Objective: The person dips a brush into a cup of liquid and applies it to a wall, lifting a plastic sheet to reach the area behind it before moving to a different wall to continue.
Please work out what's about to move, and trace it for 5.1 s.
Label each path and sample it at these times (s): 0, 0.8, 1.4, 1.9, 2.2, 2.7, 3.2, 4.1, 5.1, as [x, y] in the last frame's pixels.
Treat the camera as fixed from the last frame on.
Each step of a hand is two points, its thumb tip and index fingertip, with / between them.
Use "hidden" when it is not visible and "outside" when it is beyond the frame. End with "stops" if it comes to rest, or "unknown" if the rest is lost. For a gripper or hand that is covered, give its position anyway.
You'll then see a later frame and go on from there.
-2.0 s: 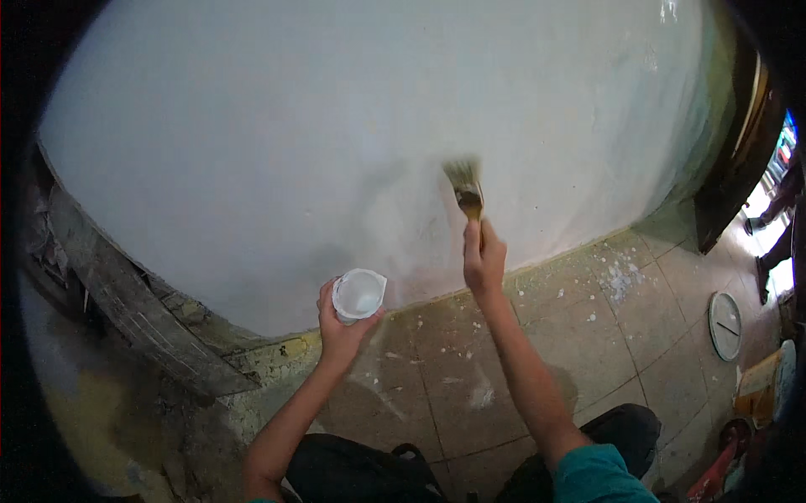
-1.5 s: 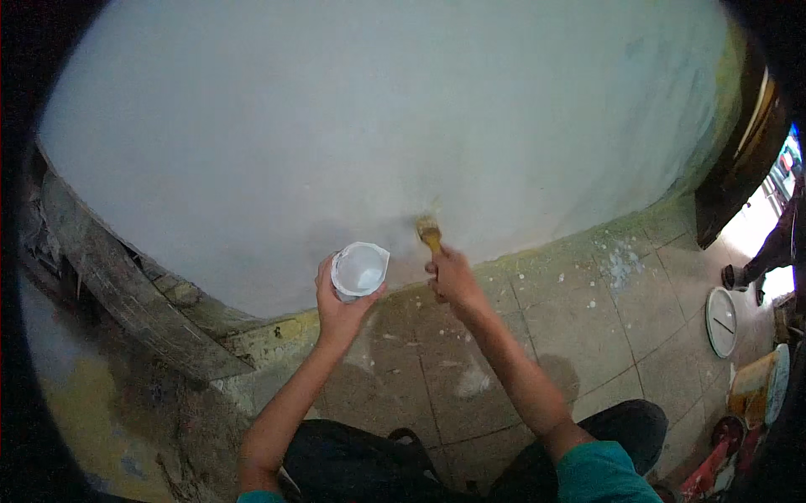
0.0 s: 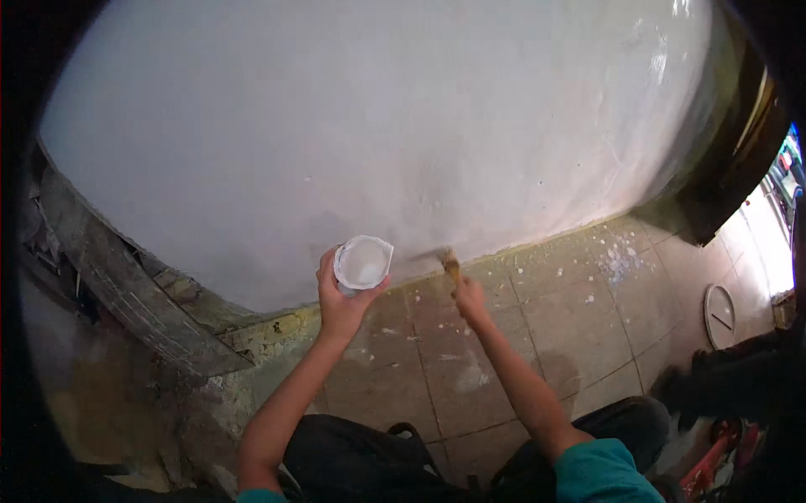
small white plastic cup: [363, 263] [364, 264] [367, 261] [373, 261] [383, 264] [387, 254] [388, 262] [385, 261] [373, 257]
paintbrush with yellow handle: [453, 269] [476, 255] [486, 258] [518, 139] [513, 257] outside [485, 34] hidden [572, 90]
left hand: [390, 277]/[357, 246] [387, 278]/[354, 245] [387, 275]/[356, 245] [392, 275]/[356, 244] [404, 281]/[369, 246] [410, 270]/[373, 235] [408, 278]/[373, 242] [408, 280]/[367, 240] [397, 271]/[366, 237]
right hand: [461, 274]/[458, 279] [482, 262]/[480, 264] [493, 260]/[490, 266] [531, 167]/[513, 174] [523, 245]/[522, 262] outside/[504, 24] [503, 46]/[534, 69] unknown

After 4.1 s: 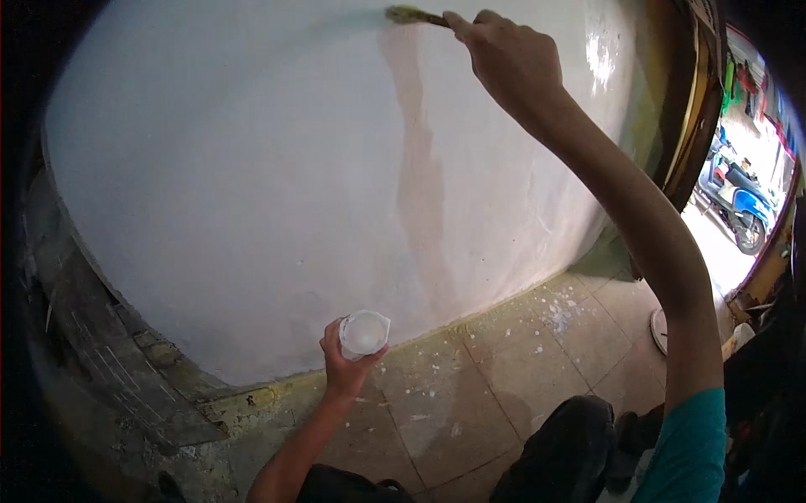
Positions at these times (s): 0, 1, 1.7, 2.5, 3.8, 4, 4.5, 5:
small white plastic cup: [364, 333] [355, 330] [369, 330] [400, 314] [373, 344] [365, 350] [377, 341] [377, 340]
paintbrush with yellow handle: [428, 18] [502, 186] [520, 157] [491, 347] [466, 355] [446, 339] [434, 242] [421, 281]
left hand: [385, 347]/[348, 317] [376, 340]/[347, 314] [383, 347]/[350, 318] [420, 332]/[382, 301] [389, 358]/[361, 329] [380, 360]/[357, 337] [389, 352]/[364, 328] [396, 353]/[364, 326]
right hand: [472, 41]/[454, 24] [527, 208]/[512, 188] [530, 184]/[530, 175] [504, 352]/[498, 341] [483, 356]/[485, 348] [462, 348]/[469, 339] [471, 250]/[461, 239] [431, 267]/[435, 251]

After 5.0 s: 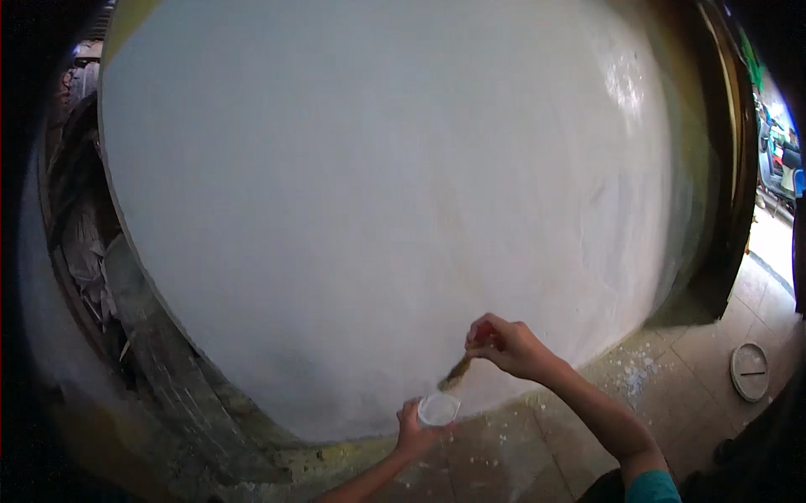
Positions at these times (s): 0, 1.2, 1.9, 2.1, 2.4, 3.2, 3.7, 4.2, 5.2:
small white plastic cup: [438, 410] [427, 414] [426, 406] [425, 396] [437, 374] [439, 392] [448, 406] stops
paintbrush with yellow handle: [463, 363] [428, 407] [448, 380] [453, 378] [466, 351] [482, 230] [476, 185] [500, 334] [457, 222]
left hand: [454, 423]/[428, 396] [449, 422]/[423, 391] [445, 412]/[415, 392] [445, 402]/[414, 386] [456, 381]/[425, 364] [430, 405]/[424, 385] [466, 419]/[431, 389] [459, 417]/[428, 390] [458, 418]/[428, 391]
right hand: [473, 350]/[478, 335] [431, 410]/[429, 395] [457, 359]/[464, 349] [473, 362]/[476, 354] [505, 337]/[488, 334] [510, 273]/[496, 230] [518, 206]/[511, 196] [520, 337]/[519, 333] [470, 236]/[482, 239]

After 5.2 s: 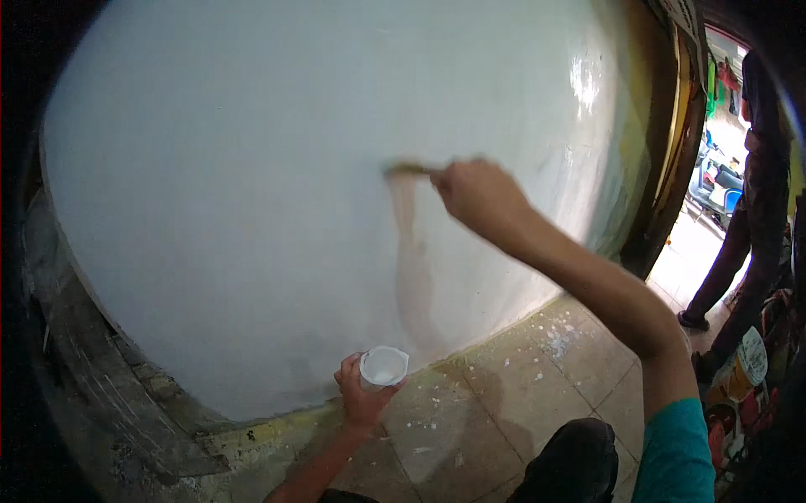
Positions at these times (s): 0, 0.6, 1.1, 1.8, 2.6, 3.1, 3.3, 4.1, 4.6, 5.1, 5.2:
small white plastic cup: [384, 367] [392, 365] [387, 365] [372, 364] [376, 365] [369, 367] [371, 365] [372, 365] [368, 367] [373, 367] [375, 368]
paintbrush with yellow handle: [418, 170] [448, 262] [394, 127] [412, 82] [436, 126] [482, 208] [504, 135] [493, 180] [511, 140] [500, 294] [492, 267]
left hand: [402, 381]/[366, 355] [405, 380]/[366, 353] [384, 377]/[372, 360] [393, 375]/[361, 353] [395, 377]/[361, 353] [391, 378]/[357, 354] [392, 375]/[358, 352] [392, 376]/[360, 353] [387, 380]/[353, 354] [392, 377]/[360, 353] [394, 378]/[361, 354]
right hand: [433, 184]/[441, 190] [467, 272]/[441, 262] [408, 174]/[404, 132] [435, 117]/[428, 108] [459, 163]/[448, 142] [503, 219]/[505, 220] [521, 163]/[515, 154] [510, 207]/[503, 184] [527, 170]/[525, 164] [519, 288]/[518, 285] [517, 267]/[517, 264]

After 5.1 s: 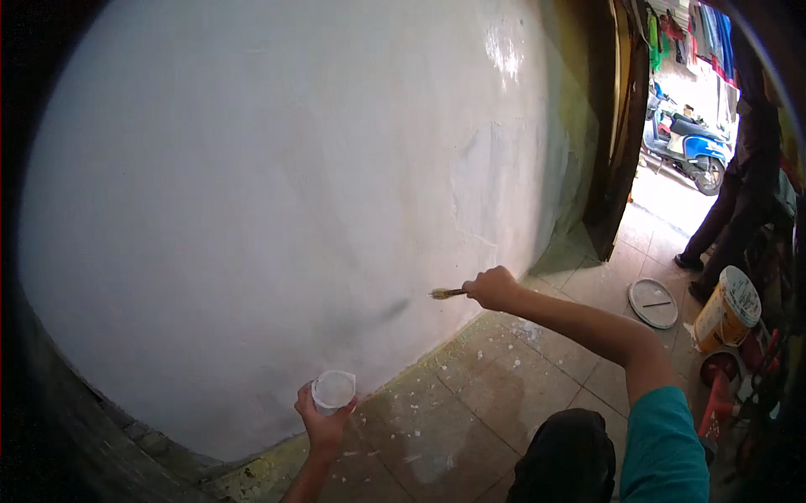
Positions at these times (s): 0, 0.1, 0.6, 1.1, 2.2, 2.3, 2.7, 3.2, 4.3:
paintbrush with yellow handle: [452, 292] [437, 266] [419, 90] [406, 193] [362, 41] [373, 42] [401, 27] [363, 24] outside
right hand: [471, 282]/[470, 278] [464, 261]/[464, 258] [441, 115]/[439, 96] [432, 186]/[434, 189] [383, 37]/[395, 34] [389, 33]/[402, 28] [418, 18]/[431, 18] [395, 22]/[405, 20] [401, 7]/[395, 6]

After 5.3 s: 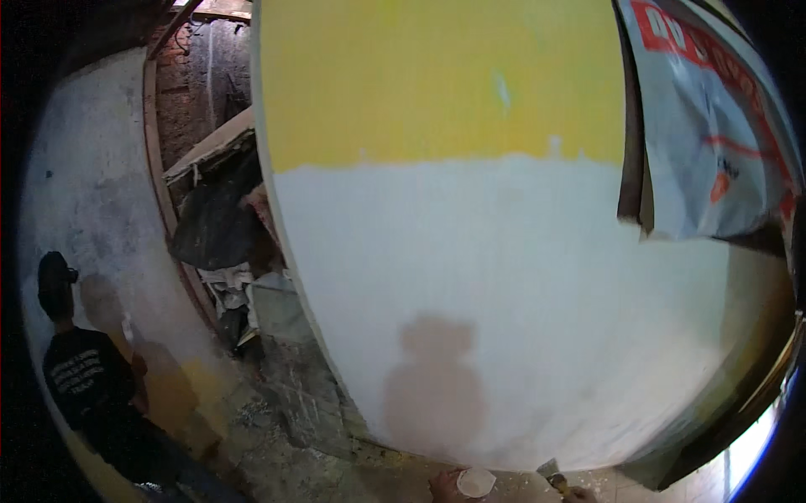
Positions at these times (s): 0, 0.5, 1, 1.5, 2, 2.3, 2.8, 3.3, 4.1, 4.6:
small white plastic cup: [475, 483] [406, 473] [374, 490] outside outside outside outside outside outside outside
paintbrush with yellow handle: [559, 482] [499, 479] outside outside outside outside outside outside outside [696, 500]
left hand: [485, 486]/[467, 464] [424, 485]/[400, 456] outside/[372, 473] outside outside outside outside outside outside/[595, 501] outside/[655, 485]
right hand: [564, 491]/[563, 489] [520, 490]/[537, 481] outside outside unknown

